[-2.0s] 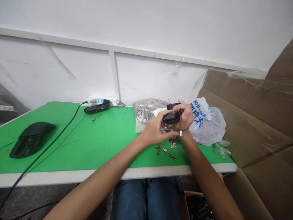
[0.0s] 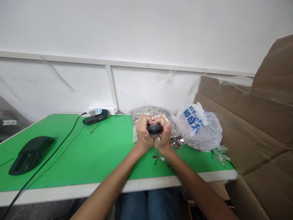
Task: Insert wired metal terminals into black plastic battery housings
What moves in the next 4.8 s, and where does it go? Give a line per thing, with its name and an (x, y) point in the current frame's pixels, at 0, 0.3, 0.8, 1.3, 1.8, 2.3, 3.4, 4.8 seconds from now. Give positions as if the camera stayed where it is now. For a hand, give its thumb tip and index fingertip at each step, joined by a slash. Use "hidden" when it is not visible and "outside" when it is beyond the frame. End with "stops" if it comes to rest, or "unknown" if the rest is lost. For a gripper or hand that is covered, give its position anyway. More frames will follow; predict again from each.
black plastic battery housing: (155, 129) (155, 130) (153, 127) (153, 126) (151, 126) (150, 127) (154, 132) (145, 127)
red wire with metal terminal: (162, 132) (163, 135) (162, 126) (161, 125) (158, 127) (157, 130) (163, 139) (153, 135)
left hand: (142, 133)/(151, 128) (141, 135)/(149, 129) (143, 128)/(149, 127) (143, 127)/(149, 128) (141, 127)/(148, 128) (140, 128)/(147, 129) (140, 136)/(149, 131) (130, 115)/(145, 123)
right hand: (167, 124)/(154, 129) (168, 126)/(153, 130) (169, 119)/(153, 126) (168, 117)/(153, 127) (165, 118)/(152, 128) (163, 120)/(150, 129) (170, 127)/(152, 129) (147, 121)/(148, 124)

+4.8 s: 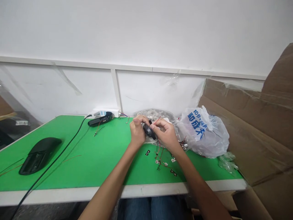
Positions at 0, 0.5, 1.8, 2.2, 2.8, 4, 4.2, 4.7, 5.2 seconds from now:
black plastic battery housing: (149, 131) (149, 132) (149, 135) (147, 131) (160, 128) (166, 137) (165, 138) (167, 132) (164, 123)
red wire with metal terminal: (157, 140) (157, 143) (156, 145) (153, 143) (166, 138) (168, 141) (168, 140) (167, 132) hidden
left hand: (134, 119)/(149, 127) (136, 116)/(147, 127) (141, 122)/(146, 132) (134, 116)/(145, 127) (157, 119)/(156, 119) (170, 139)/(166, 136) (170, 140)/(164, 136) (169, 138)/(168, 131) (162, 128)/(161, 121)
right hand: (151, 125)/(152, 128) (149, 126)/(150, 130) (147, 130)/(150, 134) (150, 125)/(150, 127) (162, 117)/(163, 115) (166, 118)/(163, 123) (166, 118)/(162, 124) (174, 115)/(167, 120) (163, 121)/(168, 114)

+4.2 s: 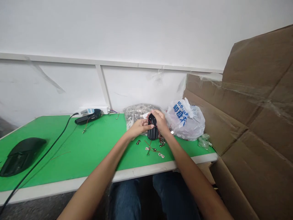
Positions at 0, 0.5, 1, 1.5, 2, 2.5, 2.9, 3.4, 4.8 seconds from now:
black plastic battery housing: (152, 127) (154, 123) (151, 115) (151, 112) (151, 114) (155, 117) (156, 121) (157, 119) (151, 117)
red wire with metal terminal: (155, 129) (154, 122) hidden hidden hidden hidden hidden hidden hidden
left hand: (156, 128)/(152, 127) (155, 127)/(156, 122) (150, 120)/(149, 114) (149, 118)/(149, 111) (143, 117)/(145, 111) (152, 122)/(147, 108) (150, 123)/(156, 113) (150, 122)/(156, 115) (151, 123)/(148, 115)
right hand: (151, 110)/(149, 116) (159, 106)/(154, 112) (150, 114)/(155, 107) (157, 112)/(159, 106) (159, 106)/(151, 108) (163, 108)/(154, 111) (159, 110)/(153, 113) (158, 110)/(153, 114) (162, 106)/(156, 111)

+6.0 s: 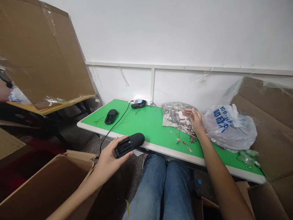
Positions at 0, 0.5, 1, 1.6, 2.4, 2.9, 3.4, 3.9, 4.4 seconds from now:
black plastic battery housing: (130, 145) (162, 102) (175, 98) (171, 98) (174, 102) (175, 101) (176, 101) (176, 100) (175, 104)
small metal contact plate: (170, 132) (170, 132) (170, 132) (173, 122) (175, 108) (176, 107) (176, 108) (176, 108) hidden
left hand: (131, 151)/(127, 138) (160, 107)/(158, 108) (173, 101)/(172, 104) (174, 105)/(170, 104) (175, 106)/(174, 105) (176, 110)/(177, 104) (177, 112)/(177, 103) (178, 112)/(177, 104) (175, 109)/(174, 106)
right hand: (192, 108)/(185, 111) (176, 115)/(176, 116) (187, 109)/(187, 114) (168, 130)/(167, 128) (175, 106)/(177, 105) (177, 108)/(177, 105) (177, 108)/(177, 106) (177, 109)/(177, 107) (179, 109)/(178, 106)

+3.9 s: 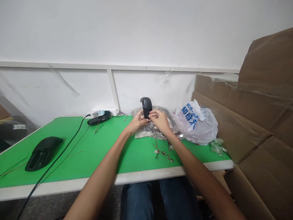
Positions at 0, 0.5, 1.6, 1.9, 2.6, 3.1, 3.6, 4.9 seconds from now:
black plastic battery housing: (146, 107) (145, 111) (147, 111) (147, 111) (142, 106) (144, 118) (145, 128) (143, 133)
left hand: (150, 121)/(148, 111) (147, 117)/(145, 114) (146, 116)/(144, 117) (146, 116)/(144, 117) (140, 106)/(139, 109) (136, 109)/(136, 114) (147, 112)/(147, 116) (150, 119)/(147, 124)
right hand: (149, 116)/(149, 114) (151, 117)/(149, 114) (147, 120)/(143, 119) (146, 120)/(142, 119) (145, 119)/(145, 111) (153, 117)/(153, 104) (150, 117)/(148, 114) (151, 123)/(147, 123)

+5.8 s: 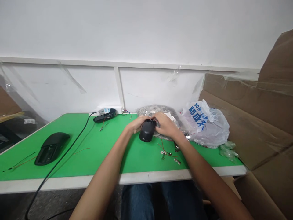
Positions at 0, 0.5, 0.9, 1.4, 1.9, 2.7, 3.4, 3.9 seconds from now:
black plastic battery housing: (147, 130) (148, 131) (147, 131) (152, 122) (150, 120) (147, 117) (170, 109) (167, 116)
red wire with metal terminal: hidden hidden hidden hidden hidden hidden (158, 122) (165, 128)
left hand: (153, 118)/(151, 120) (154, 119)/(151, 121) (153, 120)/(151, 121) (149, 111)/(148, 115) (145, 110)/(144, 114) (140, 111)/(140, 112) (155, 118)/(154, 119) (159, 119)/(157, 109)
right hand: (154, 124)/(151, 121) (154, 125)/(151, 123) (155, 126)/(150, 123) (154, 127)/(151, 111) (147, 131)/(148, 113) (148, 124)/(147, 112) (178, 103)/(171, 106) (170, 106)/(161, 111)

